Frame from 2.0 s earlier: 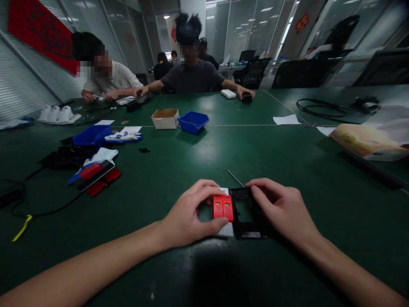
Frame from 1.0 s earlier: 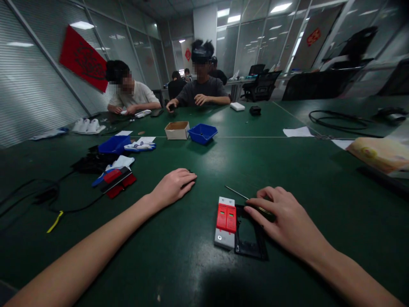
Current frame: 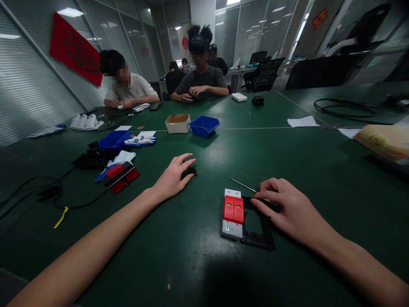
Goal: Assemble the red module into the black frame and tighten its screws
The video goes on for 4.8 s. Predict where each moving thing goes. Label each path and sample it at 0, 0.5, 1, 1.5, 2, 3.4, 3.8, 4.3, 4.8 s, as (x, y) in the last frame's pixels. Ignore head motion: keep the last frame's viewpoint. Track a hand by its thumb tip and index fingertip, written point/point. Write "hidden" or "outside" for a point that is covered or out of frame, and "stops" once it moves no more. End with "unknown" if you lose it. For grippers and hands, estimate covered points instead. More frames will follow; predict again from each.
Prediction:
red and white module: (233, 213) (233, 213) (233, 213) (234, 210) (234, 217) (244, 234) (242, 228) (227, 199) (228, 200)
black plastic frame: (258, 223) (263, 187) (232, 209) (232, 214) (231, 223) (226, 231) (224, 219) (216, 202) (217, 199)
small black bracket: (190, 172) (191, 173) (194, 175) (194, 175) (194, 175) (194, 175) (198, 176) (235, 220) (232, 216)
left hand: (192, 175)/(198, 163) (195, 177)/(192, 172) (222, 232)/(225, 184) (229, 240)/(230, 188) (226, 246)/(234, 198) (243, 274)/(243, 206) (244, 254)/(243, 206) (243, 236)/(229, 189) (243, 227)/(230, 189)
right hand: (256, 201)/(254, 201) (281, 181)/(276, 174) (257, 246)/(232, 238) (246, 238)/(239, 212) (240, 241)/(237, 191) (230, 180)/(228, 178) (204, 176)/(204, 177) (248, 219)/(243, 213) (241, 213)/(242, 217)

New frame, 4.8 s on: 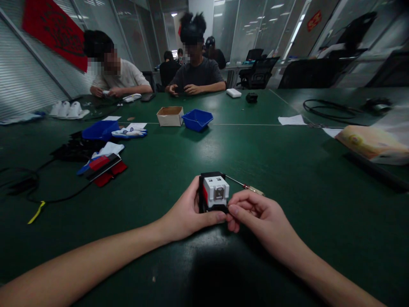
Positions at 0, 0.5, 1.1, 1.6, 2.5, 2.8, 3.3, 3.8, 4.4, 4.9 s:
red and white module: (216, 194) (216, 198) (207, 193) (200, 185) (202, 187) (202, 187) stops
black plastic frame: (203, 192) (202, 193) (195, 186) (188, 181) (189, 181) (189, 182) stops
small black bracket: (219, 209) (217, 208) (210, 197) (202, 188) (204, 189) (204, 189) (205, 190) (205, 190) (206, 192) (208, 192)
screwdriver: (246, 187) (246, 187) (246, 186) (251, 202) (250, 209) (246, 216) (250, 218) (249, 218) (255, 233) (232, 226)
left hand: (229, 220)/(218, 183) (226, 214)/(219, 186) (218, 197)/(211, 183) (211, 187)/(203, 178) (212, 188)/(204, 179) (212, 189)/(205, 178) (213, 190)/(205, 180) (213, 191)/(205, 179) (214, 192)/(206, 179) (215, 194)/(207, 180)
right hand: (227, 207)/(228, 210) (228, 212)/(225, 208) (249, 193)/(247, 182) (268, 213)/(259, 209) (276, 243)/(259, 227) (260, 235)/(242, 232) (264, 232)/(248, 230) (260, 230)/(246, 230) (260, 249)/(246, 248) (251, 246)/(232, 245)

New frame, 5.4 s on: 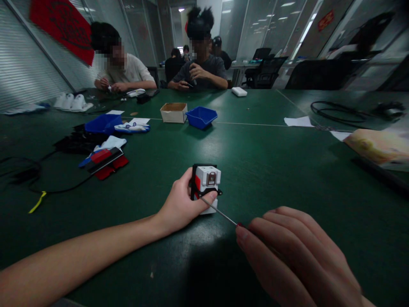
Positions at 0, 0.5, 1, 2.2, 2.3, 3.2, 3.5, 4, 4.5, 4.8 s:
red and white module: (208, 186) (208, 186) (207, 185) (208, 188) (209, 188) (207, 185) (208, 187) (209, 188) (172, 135) (153, 130)
black plastic frame: (194, 181) (194, 181) (193, 180) (194, 184) (194, 184) (193, 181) (194, 183) (194, 184) (167, 134) (162, 134)
screwdriver: hidden hidden hidden (221, 217) (217, 224) hidden hidden hidden (260, 218) (262, 222)
left hand: (217, 193)/(210, 177) (217, 194)/(210, 177) (216, 193)/(209, 178) (218, 197)/(211, 178) (217, 195)/(210, 178) (217, 194)/(209, 177) (217, 195)/(210, 178) (219, 199)/(212, 179) (171, 144)/(169, 124) (154, 138)/(150, 124)
right hand: (256, 246)/(238, 239) (256, 237)/(242, 232) (241, 248)/(231, 244) (241, 272)/(226, 256) (240, 278)/(216, 274) (248, 256)/(228, 250) (237, 268)/(220, 262) (238, 263)/(227, 263) (248, 223)/(240, 215) (245, 223)/(238, 215)

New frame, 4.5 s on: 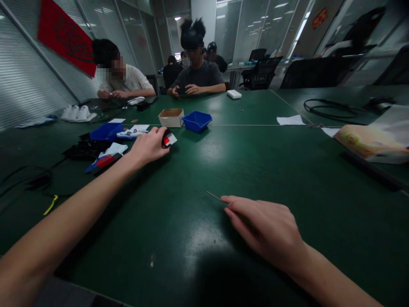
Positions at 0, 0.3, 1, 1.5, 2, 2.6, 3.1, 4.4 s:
red and white module: (169, 140) (152, 136) (148, 139) stops
black plastic frame: (165, 139) (160, 140) (149, 141) stops
screwdriver: (222, 200) (224, 203) (228, 201) (225, 199) (229, 194) (234, 185) stops
black plastic frame: hidden hidden hidden hidden (185, 199) (215, 219) (215, 219) (227, 220)
red module: (106, 162) (106, 162) (106, 162) (106, 162) (106, 162) (106, 162) (114, 170) (210, 211)
left hand: (169, 148)/(166, 130) (154, 143)/(150, 130) (148, 147)/(138, 132) (125, 155)/(117, 147) (195, 175)/(195, 182) (197, 179)/(194, 177) (126, 163)/(119, 160) (209, 213)/(211, 194)
right hand: (232, 214)/(226, 207) (231, 214)/(224, 208) (232, 212)/(225, 204) (231, 208)/(224, 202) (233, 199)/(230, 198) (229, 201)/(227, 197) stops

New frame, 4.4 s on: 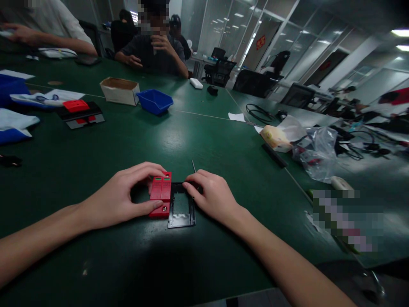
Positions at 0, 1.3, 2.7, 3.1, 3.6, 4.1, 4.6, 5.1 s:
black plastic frame: (181, 205) (161, 193) (165, 182) (163, 173) (168, 184) (167, 185) (161, 196) (158, 197)
red module: (160, 194) (163, 188) (162, 180) (171, 178) (169, 195) (170, 196) (172, 198) (170, 191)
small black bracket: (10, 161) (10, 161) (10, 161) (10, 161) (10, 161) (53, 161) (86, 161) (132, 173)
left hand: (164, 201)/(167, 181) (162, 235)/(168, 164) (154, 206)/(161, 181) (156, 205)/(160, 174) (156, 223)/(169, 177) unknown
right hand: (185, 185)/(184, 185) (177, 223)/(165, 215) (180, 196)/(168, 181) (183, 193)/(184, 162) (170, 211)/(170, 177) (173, 211)/(170, 178) (173, 193)/(175, 187) (184, 182)/(182, 175)

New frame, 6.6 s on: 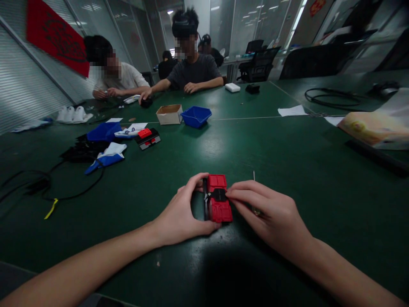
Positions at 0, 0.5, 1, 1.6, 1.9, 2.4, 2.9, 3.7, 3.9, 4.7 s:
screwdriver: (254, 177) (254, 177) (254, 177) (254, 190) (244, 187) (230, 188) (231, 186) (233, 188) (233, 188) (221, 193)
black plastic frame: (207, 199) (202, 194) (199, 195) (196, 171) (192, 168) (183, 166) (185, 166) stops
red module: (219, 200) (214, 198) (213, 198) (204, 180) (202, 171) (194, 170) (196, 171) (197, 172) stops
small black bracket: (219, 195) (216, 196) (210, 204) (191, 191) (201, 179) (193, 166) (195, 167) (197, 169) stops
left hand: (219, 227)/(208, 175) (224, 213)/(215, 180) (223, 214)/(216, 183) (209, 193)/(203, 164) (210, 181)/(202, 163) (202, 169)/(195, 163) (204, 171)/(197, 163) (205, 173)/(198, 163) (206, 174)/(198, 164) (208, 177)/(201, 163)
right hand: (238, 200)/(225, 200) (238, 202)/(223, 201) (239, 214)/(224, 210) (252, 199)/(253, 183) (256, 194)/(244, 189) (256, 210)/(233, 207) (258, 206)/(235, 200) (248, 202)/(231, 198) (246, 201)/(232, 197) (238, 211)/(222, 210)

